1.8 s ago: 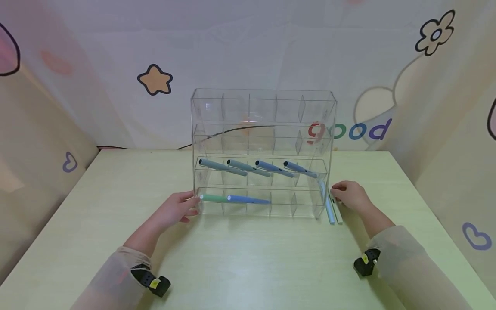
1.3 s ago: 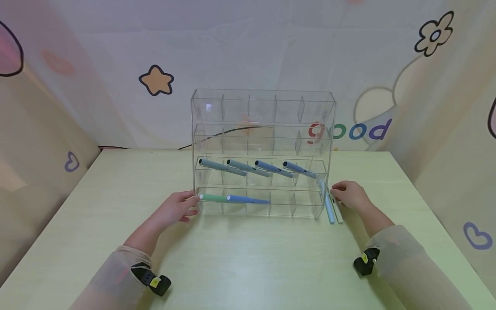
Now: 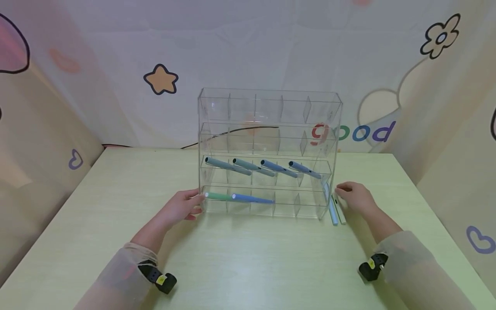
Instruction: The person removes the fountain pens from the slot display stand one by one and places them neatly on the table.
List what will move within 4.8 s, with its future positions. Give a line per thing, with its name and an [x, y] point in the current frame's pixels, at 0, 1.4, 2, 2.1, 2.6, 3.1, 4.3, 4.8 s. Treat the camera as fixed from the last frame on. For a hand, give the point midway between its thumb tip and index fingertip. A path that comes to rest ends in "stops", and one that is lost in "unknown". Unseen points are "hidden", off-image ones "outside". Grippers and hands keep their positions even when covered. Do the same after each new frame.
bright blue fountain pen: [253, 199] [253, 199] [254, 199] [254, 199] [259, 193] [268, 188] [324, 185] [346, 185]
right hand: [333, 185] [291, 187] [251, 196] [250, 196] [257, 190] [267, 184] [320, 175] [342, 171]

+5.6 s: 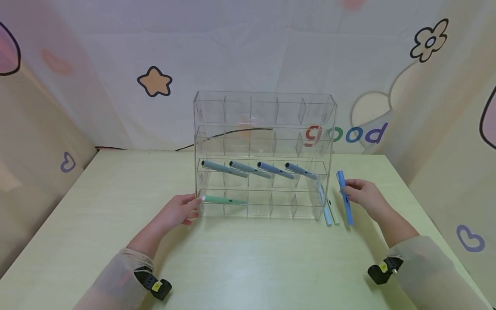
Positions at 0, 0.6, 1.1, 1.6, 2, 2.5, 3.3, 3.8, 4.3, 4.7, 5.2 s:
bright blue fountain pen: [345, 197] [342, 202] [340, 205] [339, 204] stops
right hand: [339, 182] [336, 188] [334, 191] [333, 190] [332, 190] [332, 189] [331, 189] [331, 188] [329, 181] stops

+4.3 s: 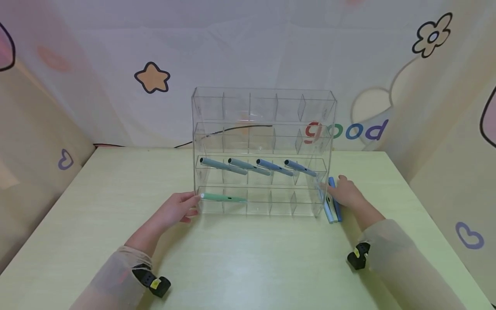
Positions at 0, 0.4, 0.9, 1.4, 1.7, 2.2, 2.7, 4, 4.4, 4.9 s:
right hand: [329, 178] [324, 177] [325, 177] [325, 179] [326, 180] [326, 180] [332, 175] [331, 177] [330, 178] [318, 184]

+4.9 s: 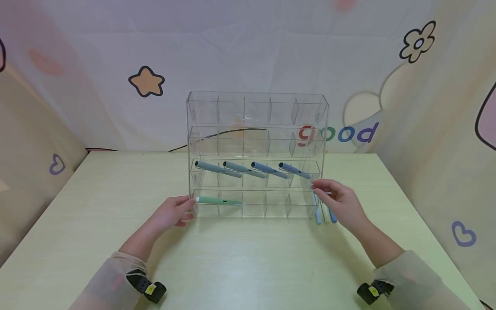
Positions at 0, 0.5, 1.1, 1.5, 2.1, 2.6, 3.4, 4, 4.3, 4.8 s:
right hand: [313, 185] [303, 187] [297, 191] [291, 190] [278, 190] [267, 192] [247, 194] [238, 195] [231, 196] [223, 199]

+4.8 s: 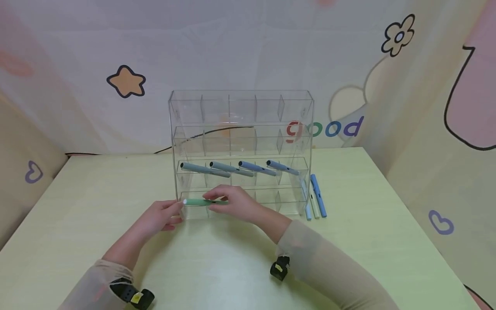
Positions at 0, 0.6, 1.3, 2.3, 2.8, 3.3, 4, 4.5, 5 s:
mint green fountain pen: [206, 202] [205, 202] [207, 194] [216, 184] [229, 185] [252, 191] [281, 192] [297, 195] [297, 192]
right hand: [212, 200] [207, 201] [210, 192] [218, 183] [232, 182] [253, 186] [280, 186] [296, 186] [297, 184]

